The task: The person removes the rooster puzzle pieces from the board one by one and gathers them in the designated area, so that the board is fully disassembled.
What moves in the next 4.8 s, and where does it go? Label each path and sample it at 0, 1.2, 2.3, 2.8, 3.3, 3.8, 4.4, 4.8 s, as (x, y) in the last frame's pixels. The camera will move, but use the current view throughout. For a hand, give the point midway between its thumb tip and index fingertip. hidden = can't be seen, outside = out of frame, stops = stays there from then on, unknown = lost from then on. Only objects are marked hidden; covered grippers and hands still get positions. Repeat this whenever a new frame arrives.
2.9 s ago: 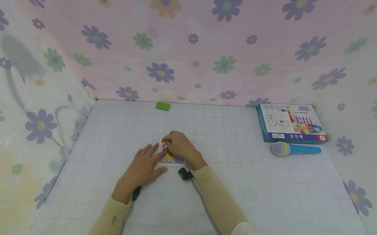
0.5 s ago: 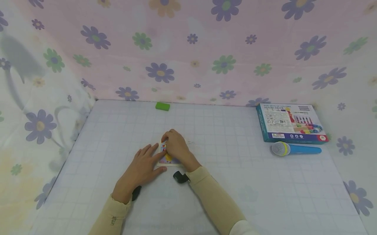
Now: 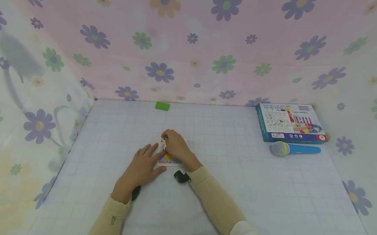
rooster head puzzle piece: (163, 142) (167, 145) (171, 142) (180, 140) (191, 138) (195, 138) stops
right hand: (166, 138) (167, 144) (173, 142) (183, 142) (195, 139) (199, 138) stops

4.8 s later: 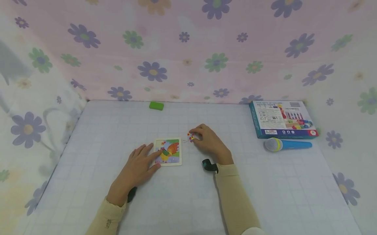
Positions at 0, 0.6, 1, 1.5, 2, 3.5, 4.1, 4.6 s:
right hand: (195, 137) (195, 136) (191, 132) (174, 141) (173, 143) (167, 143) stops

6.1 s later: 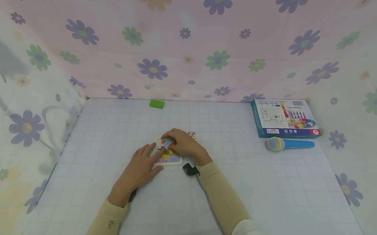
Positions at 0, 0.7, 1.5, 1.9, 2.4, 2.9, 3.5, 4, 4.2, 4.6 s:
light blue and green puzzle piece: (168, 143) (167, 143) (167, 143) (167, 143) (167, 143) (167, 142) (172, 141) (187, 139) (193, 136) (201, 136)
right hand: (168, 144) (170, 142) (169, 142) (169, 142) (168, 142) (168, 141) (174, 139) (189, 135) (194, 133) (204, 132)

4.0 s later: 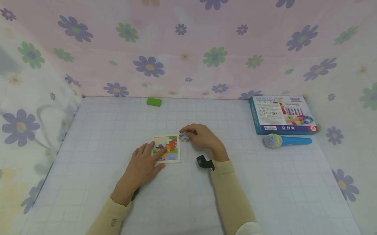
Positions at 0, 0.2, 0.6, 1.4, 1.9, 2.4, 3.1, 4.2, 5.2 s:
light blue and green puzzle piece: (184, 137) (190, 134) (199, 134) (199, 133) (199, 133) (199, 133) (201, 132) hidden (203, 133)
right hand: (187, 133) (192, 131) (202, 130) (204, 130) (204, 129) (204, 129) (202, 134) (197, 129) (179, 139)

